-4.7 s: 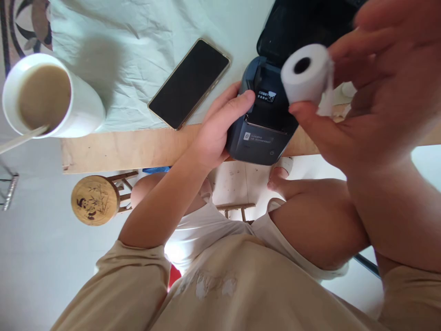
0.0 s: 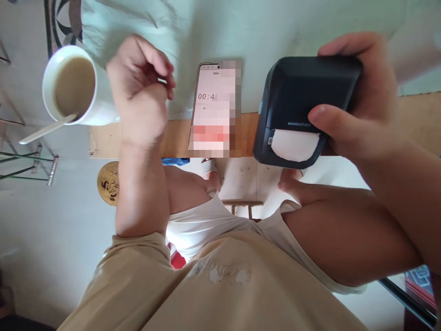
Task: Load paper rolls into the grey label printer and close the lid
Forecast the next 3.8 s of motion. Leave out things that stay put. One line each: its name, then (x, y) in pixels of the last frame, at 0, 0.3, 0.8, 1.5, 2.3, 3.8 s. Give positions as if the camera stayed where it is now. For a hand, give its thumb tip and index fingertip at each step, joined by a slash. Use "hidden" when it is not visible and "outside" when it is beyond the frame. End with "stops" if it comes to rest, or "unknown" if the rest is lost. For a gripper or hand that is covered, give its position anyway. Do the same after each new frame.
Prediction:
left hand: (181, 80)/(166, 78) (165, 77)/(162, 100) (217, 147)/(213, 60) (188, 99)/(210, 76) (198, 99)/(217, 88) (162, 89)/(156, 108)

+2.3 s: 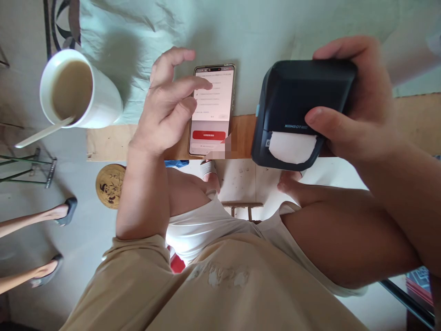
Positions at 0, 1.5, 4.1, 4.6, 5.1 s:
left hand: (196, 102)/(215, 91) (160, 92)/(154, 111) (129, 71)/(106, 65) (132, 68)/(161, 96) (146, 62)/(149, 60)

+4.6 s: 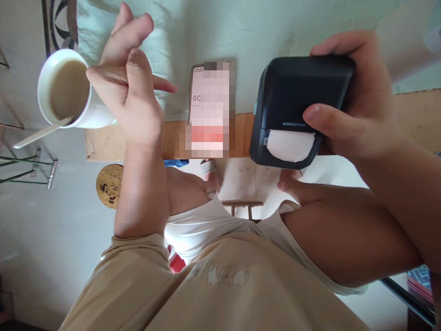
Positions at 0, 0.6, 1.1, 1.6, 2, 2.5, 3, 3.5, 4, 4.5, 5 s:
smartphone: (210, 109) (210, 109) (210, 109) (210, 109) (210, 109) (210, 109) (210, 109) (210, 109) (212, 108) (223, 104) (223, 105)
left hand: (128, 67)/(159, 96) (142, 61)/(145, 59) (133, 79)/(153, 97) (134, 58)/(156, 70) (133, 51)/(130, 44) (134, 90)/(112, 78) (161, 90)/(147, 62) (148, 87)/(119, 84) (219, 116)/(199, 64) (223, 134)/(228, 65) (224, 133)/(225, 64)

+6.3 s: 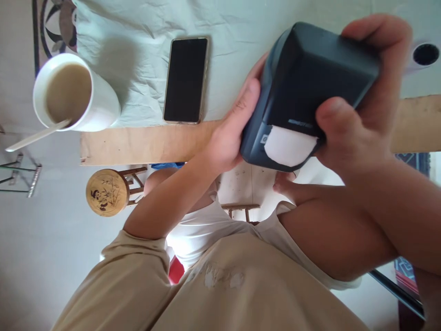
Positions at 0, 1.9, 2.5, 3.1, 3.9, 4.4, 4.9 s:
grey label printer: (303, 97) (294, 101) (299, 97) (296, 102) (296, 101) (297, 101) (288, 102)
thick white paper roll: (289, 146) hidden outside stops
thin paper roll with wide black core: (420, 57) (420, 57) (420, 57) outside (388, 70) hidden (299, 100)

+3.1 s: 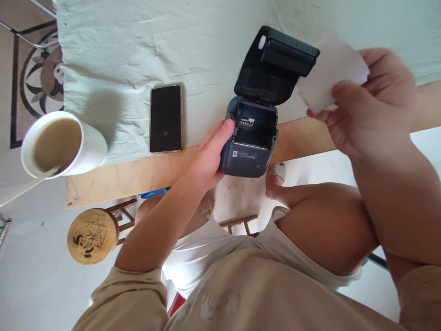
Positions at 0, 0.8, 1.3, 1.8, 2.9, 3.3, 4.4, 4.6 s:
grey label printer: (253, 126) (253, 125) (252, 126) (246, 128) (251, 132) (258, 133) (256, 134) (259, 124)
thin paper roll with wide black core: (331, 75) (305, 100) (313, 99) (249, 128) (251, 159) (259, 160) (256, 162) (267, 154)
left hand: (225, 120)/(243, 128) (222, 116)/(246, 126) (224, 115)/(246, 125) (225, 119)/(238, 127) (246, 132)/(235, 114) (189, 109)/(173, 94) (217, 116)/(219, 107) unknown
right hand: (325, 91)/(337, 65) (310, 96)/(305, 88) (291, 123)/(305, 68) (266, 132)/(255, 132) (249, 137)/(254, 104) (260, 138)/(263, 103) (257, 139)/(261, 99) (268, 129)/(267, 94)

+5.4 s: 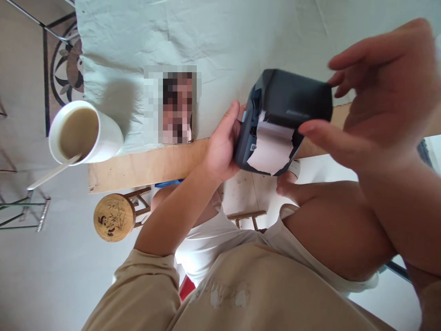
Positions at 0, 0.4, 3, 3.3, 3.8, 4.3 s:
grey label printer: (279, 120) (281, 119) (269, 122) (268, 120) (275, 120) (270, 123)
thick white paper roll: hidden hidden hidden (273, 118) (273, 134) (265, 156)
thin paper roll with wide black core: (272, 145) (281, 129) hidden hidden (342, 73) (342, 73)
left hand: (245, 102)/(270, 110) (264, 111)/(273, 109) (254, 104)/(262, 112) (253, 105)/(258, 102) (272, 134)/(263, 103) (263, 113)/(264, 109)
right hand: (301, 132)/(319, 68) (347, 75)/(329, 70) unknown

